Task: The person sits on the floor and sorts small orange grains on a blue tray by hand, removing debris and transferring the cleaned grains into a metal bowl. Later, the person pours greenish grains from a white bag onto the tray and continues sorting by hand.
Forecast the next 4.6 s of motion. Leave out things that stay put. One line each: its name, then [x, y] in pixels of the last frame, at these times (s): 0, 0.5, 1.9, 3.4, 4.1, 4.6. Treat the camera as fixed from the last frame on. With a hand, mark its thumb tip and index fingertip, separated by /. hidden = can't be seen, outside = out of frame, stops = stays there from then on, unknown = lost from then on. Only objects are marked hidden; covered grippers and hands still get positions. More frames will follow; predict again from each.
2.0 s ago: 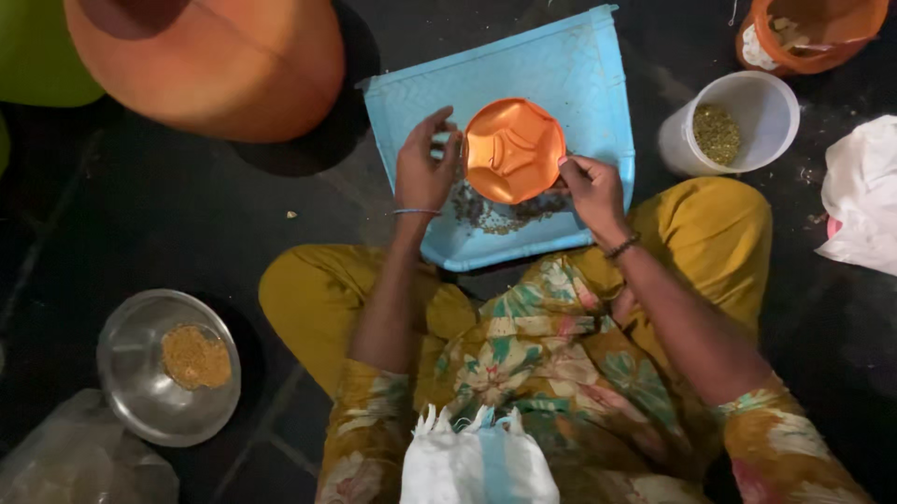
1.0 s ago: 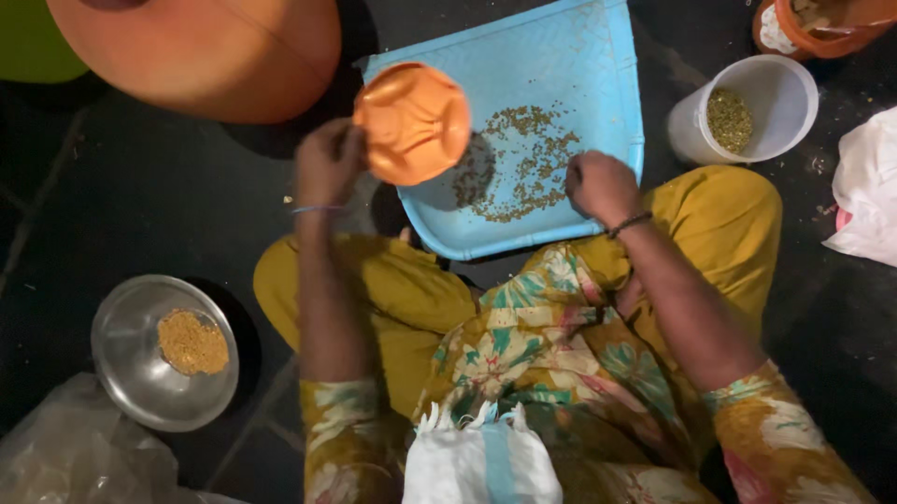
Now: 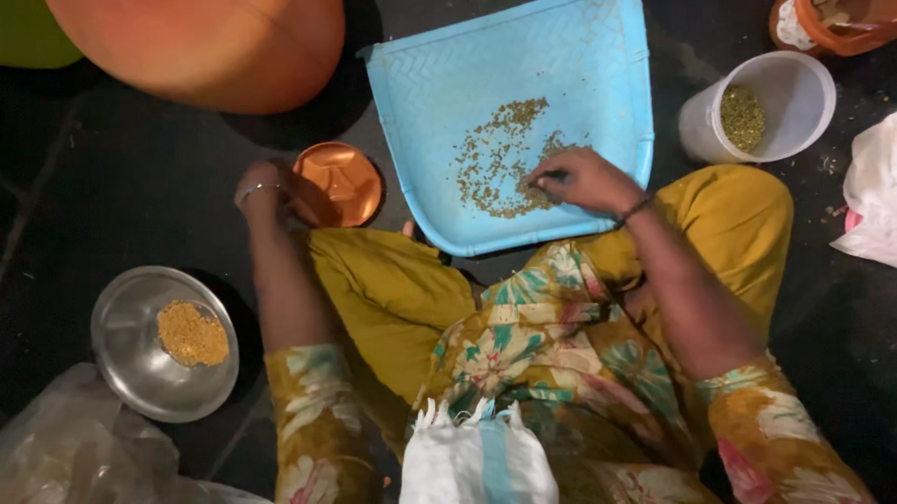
left hand: [298, 195]/[287, 189] [310, 170]/[304, 167] [489, 148]/[493, 123] [355, 139]/[347, 144] [332, 180]/[316, 176] [349, 144]/[349, 145]
right hand: [540, 186]/[532, 176] [565, 123]/[564, 124] [556, 115]/[558, 112] [551, 147]/[543, 134] [570, 150]/[567, 136] [562, 150]/[563, 127]

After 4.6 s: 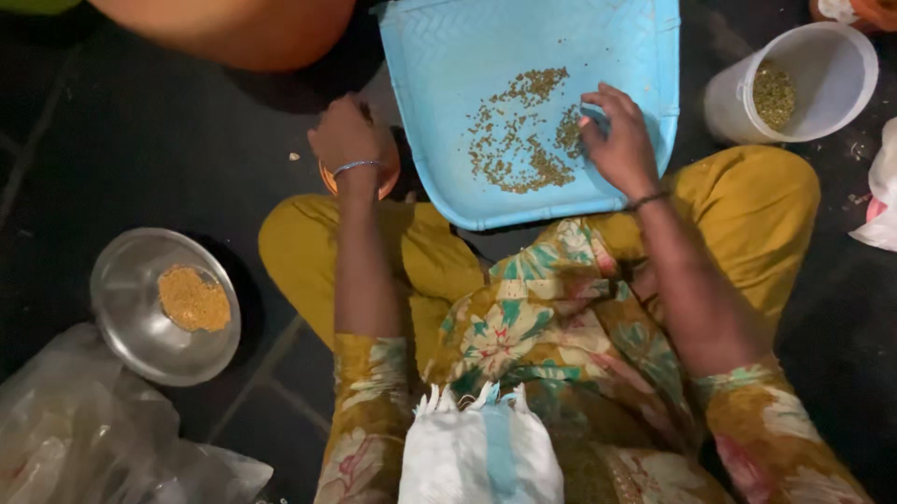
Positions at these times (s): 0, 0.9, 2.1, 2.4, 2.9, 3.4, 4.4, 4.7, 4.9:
left hand: [363, 106]/[362, 108] [432, 101]/[425, 85] [533, 117]/[524, 115] [532, 112]/[522, 113] [526, 117]/[518, 114] [549, 135]/[550, 127] [532, 124]/[528, 118] [393, 102]/[390, 91] [363, 128]/[355, 112]
right hand: [585, 124]/[588, 99] [558, 200]/[553, 192] [566, 129]/[568, 127] [557, 131]/[565, 130] [565, 119]/[571, 119] [564, 127]/[554, 138] [577, 125]/[548, 128] [594, 125]/[570, 126] [609, 125]/[589, 127]

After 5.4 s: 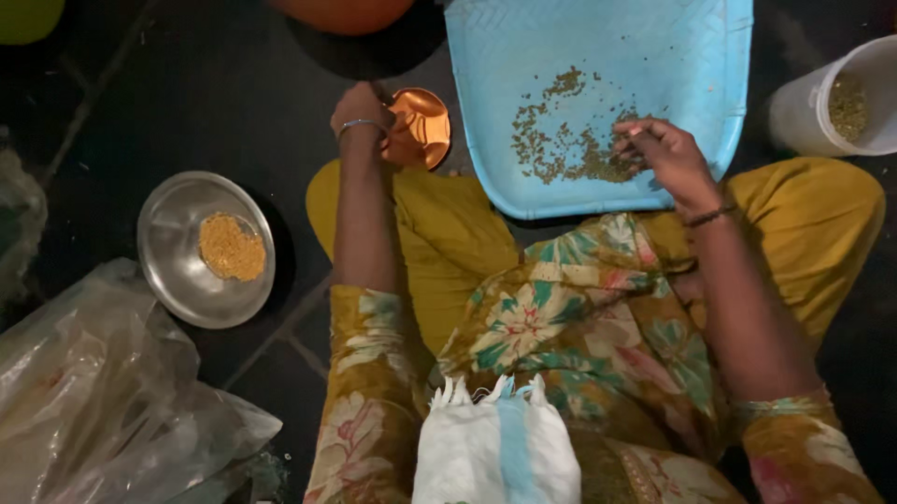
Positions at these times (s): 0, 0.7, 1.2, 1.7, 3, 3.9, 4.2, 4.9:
left hand: [391, 118]/[382, 101] [504, 99]/[497, 79] [531, 151]/[512, 110] [525, 155]/[521, 103] [576, 134]/[574, 123] [578, 136]/[578, 120] [573, 131]/[562, 120] [427, 108]/[406, 102]
right hand: [636, 131]/[619, 132] [535, 192]/[535, 164] [616, 150]/[643, 131] [651, 127]/[657, 126] [625, 133]/[624, 129] [618, 129]/[615, 126] stops

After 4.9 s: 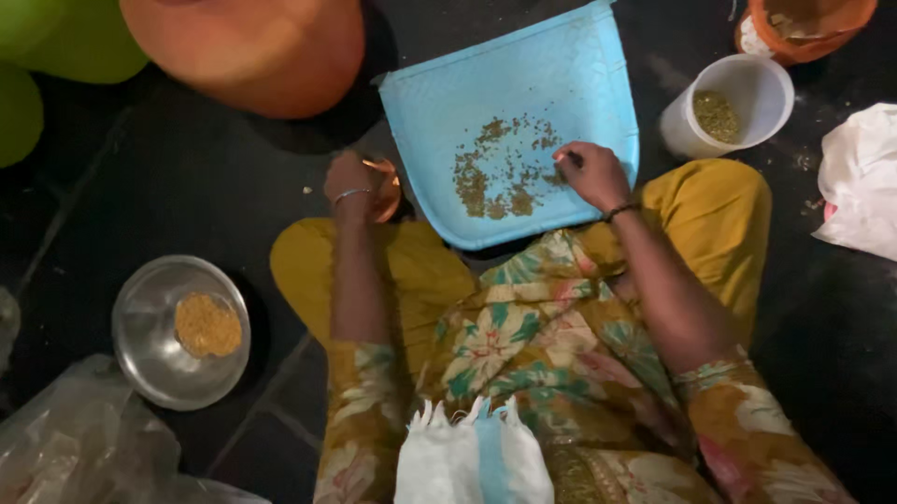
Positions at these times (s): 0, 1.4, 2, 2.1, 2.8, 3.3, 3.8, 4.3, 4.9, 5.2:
left hand: [388, 167]/[368, 164] [468, 164]/[467, 150] [540, 203]/[543, 183] [530, 174]/[531, 158] [595, 224]/[595, 184] [509, 234]/[501, 233] [485, 103]/[493, 82] [412, 109]/[418, 97] [430, 114]/[439, 103] [434, 117]/[440, 105]
right hand: [560, 160]/[559, 156] [529, 205]/[523, 192] [546, 180]/[550, 151] [552, 170]/[556, 143] [591, 140]/[589, 129] [607, 132]/[603, 126] [573, 159]/[573, 140] [634, 122]/[629, 111] [720, 116]/[729, 100] [716, 123]/[709, 119]

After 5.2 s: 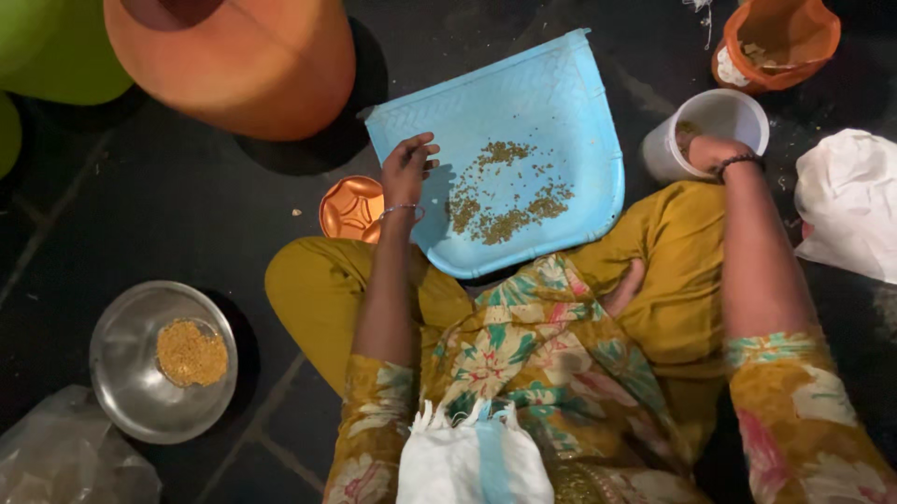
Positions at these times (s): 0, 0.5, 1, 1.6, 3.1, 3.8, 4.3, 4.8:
translucent plastic container: [706, 137] [732, 141] [729, 128] stops
handful of green grains: hidden [733, 139] [781, 123] [582, 165] hidden hidden hidden hidden
left hand: [423, 147]/[429, 135] [425, 149]/[434, 140] [428, 152]/[436, 142] [451, 159]/[458, 151] [466, 165]/[470, 156] [462, 170]/[464, 162] [455, 171]/[454, 166] [474, 172]/[463, 143]
right hand: [687, 154]/[680, 151] [721, 115]/[720, 118] [783, 95]/[794, 111] [572, 150]/[578, 155] [556, 176]/[543, 173] [564, 179]/[560, 176] [532, 197]/[539, 198] [509, 223]/[503, 195]

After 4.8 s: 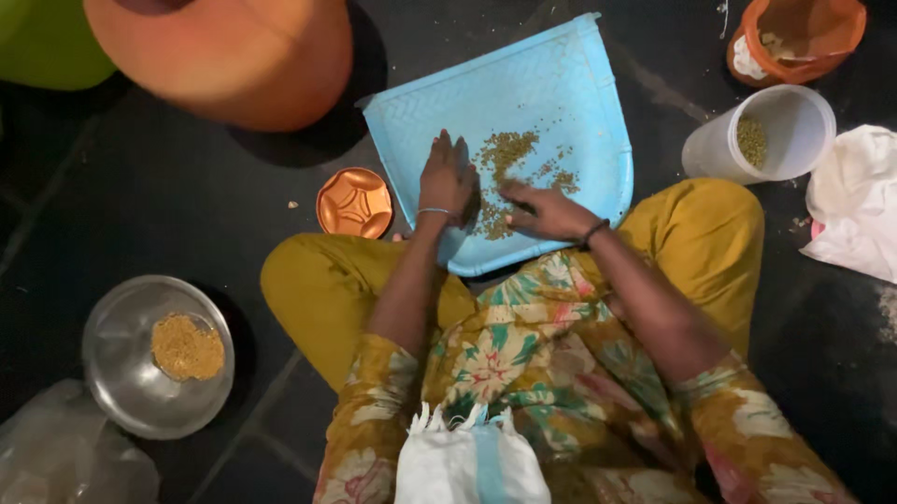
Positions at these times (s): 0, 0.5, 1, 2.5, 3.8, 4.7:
handful of green grains: hidden hidden hidden hidden [788, 115] [541, 196]
left hand: [471, 167]/[459, 137] [549, 228]/[547, 189] [497, 208]/[496, 180] [476, 192]/[475, 174] [481, 199]/[476, 186] [501, 179]/[514, 181]
right hand: [509, 223]/[502, 192] [620, 122]/[612, 113] [732, 120]/[731, 114] [714, 114]/[720, 125] [782, 79]/[791, 100] [529, 175]/[533, 191]

